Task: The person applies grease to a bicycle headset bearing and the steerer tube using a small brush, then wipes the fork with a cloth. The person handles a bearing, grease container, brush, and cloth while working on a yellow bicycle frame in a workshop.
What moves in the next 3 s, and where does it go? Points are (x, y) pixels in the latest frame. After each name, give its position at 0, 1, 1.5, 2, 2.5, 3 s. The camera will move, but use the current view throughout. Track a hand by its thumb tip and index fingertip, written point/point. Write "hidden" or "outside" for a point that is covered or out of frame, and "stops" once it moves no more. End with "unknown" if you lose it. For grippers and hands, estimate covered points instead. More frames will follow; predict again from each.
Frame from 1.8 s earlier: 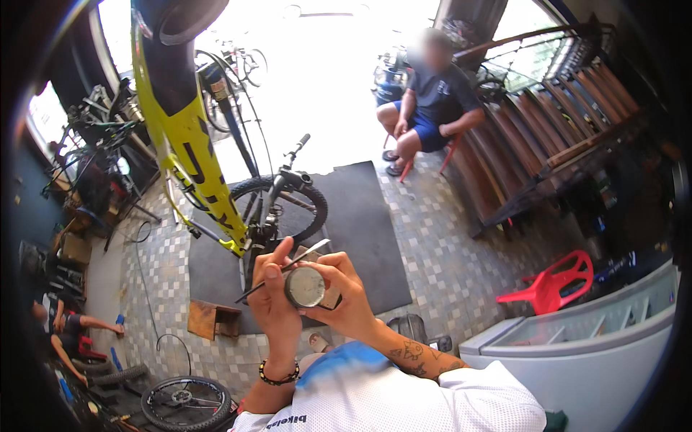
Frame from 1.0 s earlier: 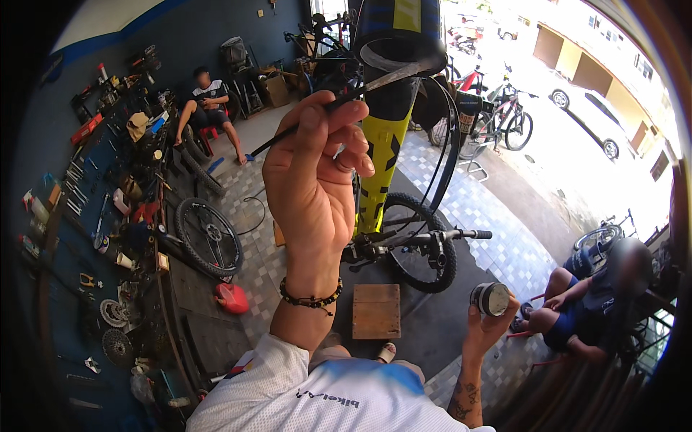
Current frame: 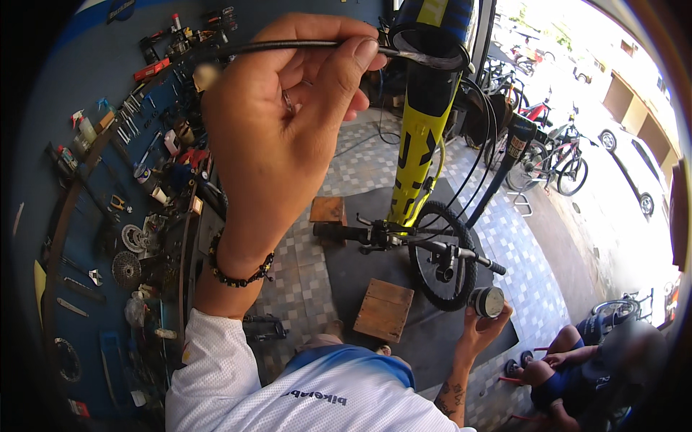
small black-handled brush: (327, 44) (364, 55) (334, 107) (383, 108) (420, 99) (448, 96)
small round grease container: (487, 301) (498, 303) (557, 268) hidden hidden hidden
left hand: (366, 46)/(366, 33) (334, 47)/(355, 44) (317, 107)/(345, 82) (372, 103)/(412, 87) (405, 94)/(446, 80) (431, 95)/(463, 76)
right hand: (469, 307)/(493, 299) (481, 310)/(503, 301) (542, 291)/(567, 257) unknown

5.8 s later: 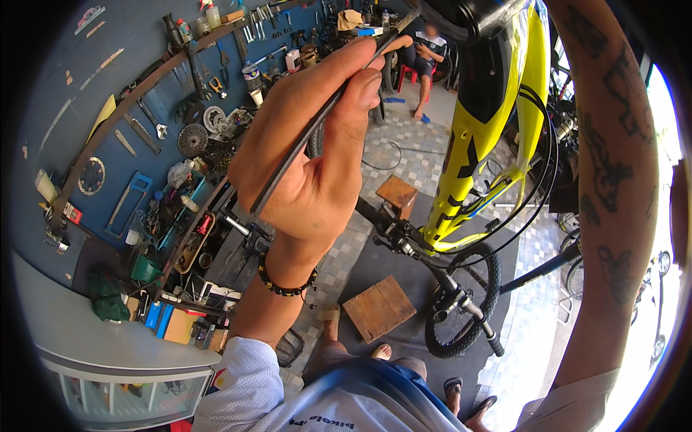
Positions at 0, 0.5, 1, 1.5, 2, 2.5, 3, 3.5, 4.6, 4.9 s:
small black-handled brush: (335, 99) (318, 46) (224, 179) (223, 189) (215, 191) (196, 200) (201, 212) (208, 211) hidden hidden
small round grease container: hidden hidden hidden (286, 227) (229, 184) (202, 182) (205, 191) stops
silver headset bearing ring: hidden hidden hidden hidden hidden (242, 140) (249, 148) (254, 141) (329, 75) (324, 80)
blue cloth: hidden hidden hidden hidden hidden (280, 93) (280, 93) (280, 93) (283, 93) (273, 77)
left hand: (353, 74)/(344, 36) (315, 43)/(344, 37) (218, 178)/(244, 166) (216, 189)/(227, 187) (222, 194)/(223, 179) (213, 190)/(202, 194) (213, 200)/(202, 209) (234, 208)/(231, 214) (291, 95)/(285, 99) (257, 74)/(254, 80)

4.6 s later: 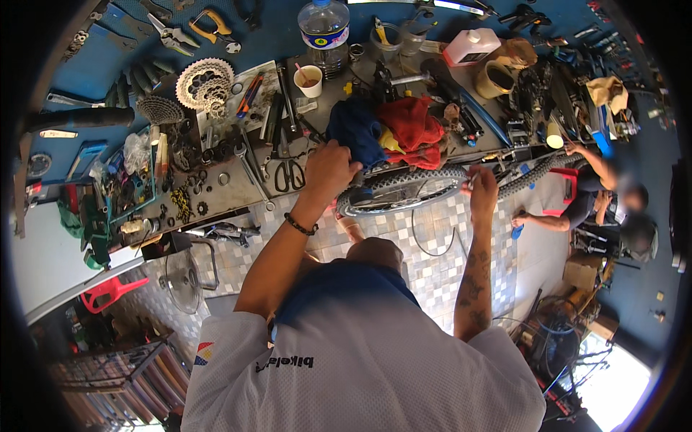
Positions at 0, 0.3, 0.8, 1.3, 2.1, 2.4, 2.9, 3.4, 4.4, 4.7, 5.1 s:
silver headset bearing ring: (469, 184) (451, 182) (454, 141) (380, 155) (223, 202) (211, 251) (198, 315) (191, 365) (185, 360) (182, 369) (171, 363)
blue cloth: (356, 132) (337, 116) (314, 142) stops
brown cloth: outside outside outside outside outside outside outside (250, 407) (210, 356) (206, 346) (201, 361)
left hand: (360, 157)/(344, 150) (291, 88)/(286, 85) (263, 115)/(266, 110) (327, 175)/(325, 172) (256, 329)/(255, 322) outside outside (250, 426)/(253, 417) (198, 365)/(190, 357) (192, 372)/(188, 364) (196, 364)/(184, 363)
right hand: (474, 175)/(469, 168) (454, 175)/(451, 170) (457, 132)/(455, 129) (466, 130)/(463, 124) (224, 201)/(221, 193) (210, 246)/(207, 240) (196, 310)/(194, 304) (188, 358)/(185, 355) (200, 343)/(187, 330) (202, 315)/(203, 317) (186, 354)/(183, 349)

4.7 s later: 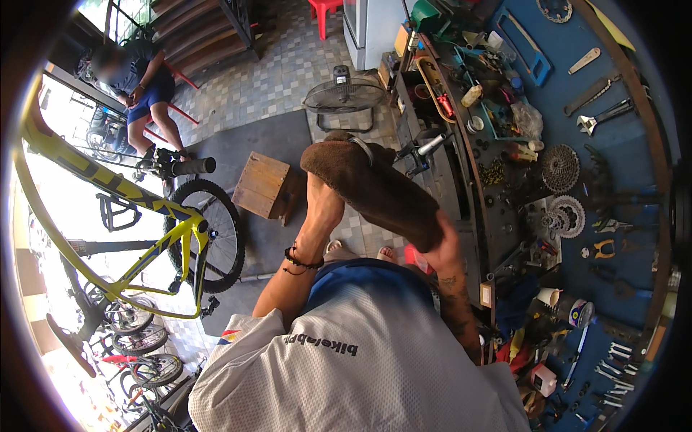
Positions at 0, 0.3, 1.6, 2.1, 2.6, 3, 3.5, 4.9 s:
silver headset bearing ring: (360, 150) (401, 155) hidden hidden (392, 185) (432, 221) (471, 258) (479, 217)
brown cloth: (373, 188) (366, 185) (354, 192) (354, 188) (351, 209) (377, 221) (469, 282) (539, 305)
left hand: (345, 161)/(345, 148) (376, 186)/(379, 165) (357, 204)/(364, 189) (360, 207)/(368, 190) (363, 206)/(360, 190) (376, 219)/(383, 205) (458, 276)/(465, 255) (470, 118)/(462, 109)
right hand: (437, 214)/(420, 202) (407, 185)/(403, 172) (389, 184)/(386, 178) (398, 185)/(395, 177) (394, 195)/(387, 194) (406, 227)/(411, 225) (483, 302)/(488, 296) (485, 224)/(479, 227)

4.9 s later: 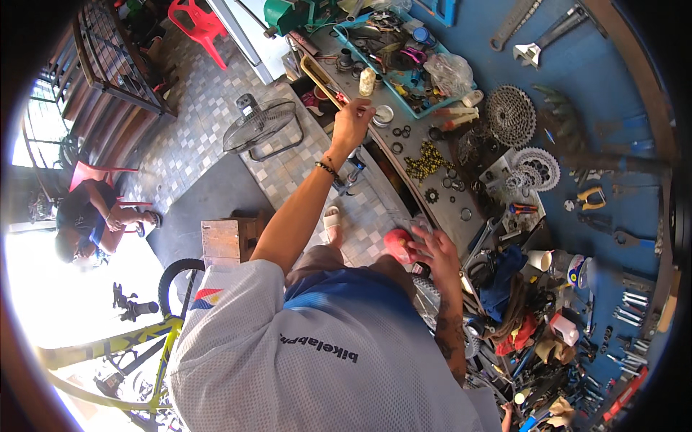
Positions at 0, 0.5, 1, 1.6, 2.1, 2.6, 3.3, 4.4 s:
small black-handled brush: (356, 108) (362, 113) (363, 122) (283, 79) (237, 85) (233, 87) (228, 78) (220, 94)
silver headset bearing ring: (421, 227) (401, 113) (395, 111) (387, 104) (316, 74) (305, 71) (315, 84) (303, 92)
left hand: (374, 111)/(363, 102) (373, 114)/(372, 111) (371, 123)/(372, 120) (276, 75)/(290, 72) (240, 81)/(246, 75) (246, 80)/(250, 71) (229, 76)/(236, 70) (240, 91)/(244, 82)
right hand: (430, 235)/(426, 235) (382, 135)/(401, 108) (382, 131)/(395, 106) (395, 100)/(387, 102) (342, 75)/(320, 76) (329, 76)/(311, 76) (363, 77)/(322, 90) (351, 82)/(318, 101)

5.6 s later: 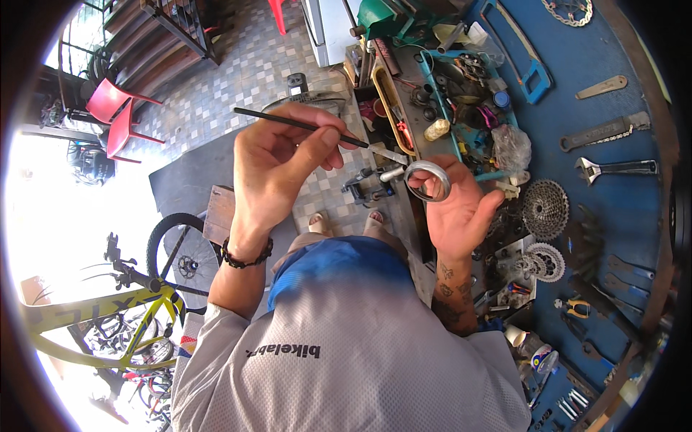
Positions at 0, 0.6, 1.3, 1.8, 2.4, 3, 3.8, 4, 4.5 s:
small black-handled brush: (322, 132) (371, 154) (417, 162) (447, 151) (453, 174) (443, 153) (432, 154) (434, 175) (431, 154)
silver headset bearing ring: (427, 181) (512, 202) (539, 239) (532, 214) (508, 187) (498, 183) (499, 187) stops
left hand: (333, 133)/(339, 121) (379, 161)/(384, 153) (428, 164)/(423, 162) (449, 154)/(449, 149) (466, 180)/(471, 168) (462, 161)/(466, 149) (445, 159)/(450, 152) (444, 170)/(448, 165) (446, 157)/(449, 151)
right hand: (512, 201)/(430, 179) (558, 226)/(520, 211) (567, 265)/(547, 240) (558, 226)/(541, 221) (540, 193)/(521, 196) (536, 185)/(509, 192) (534, 182)/(514, 201) stops

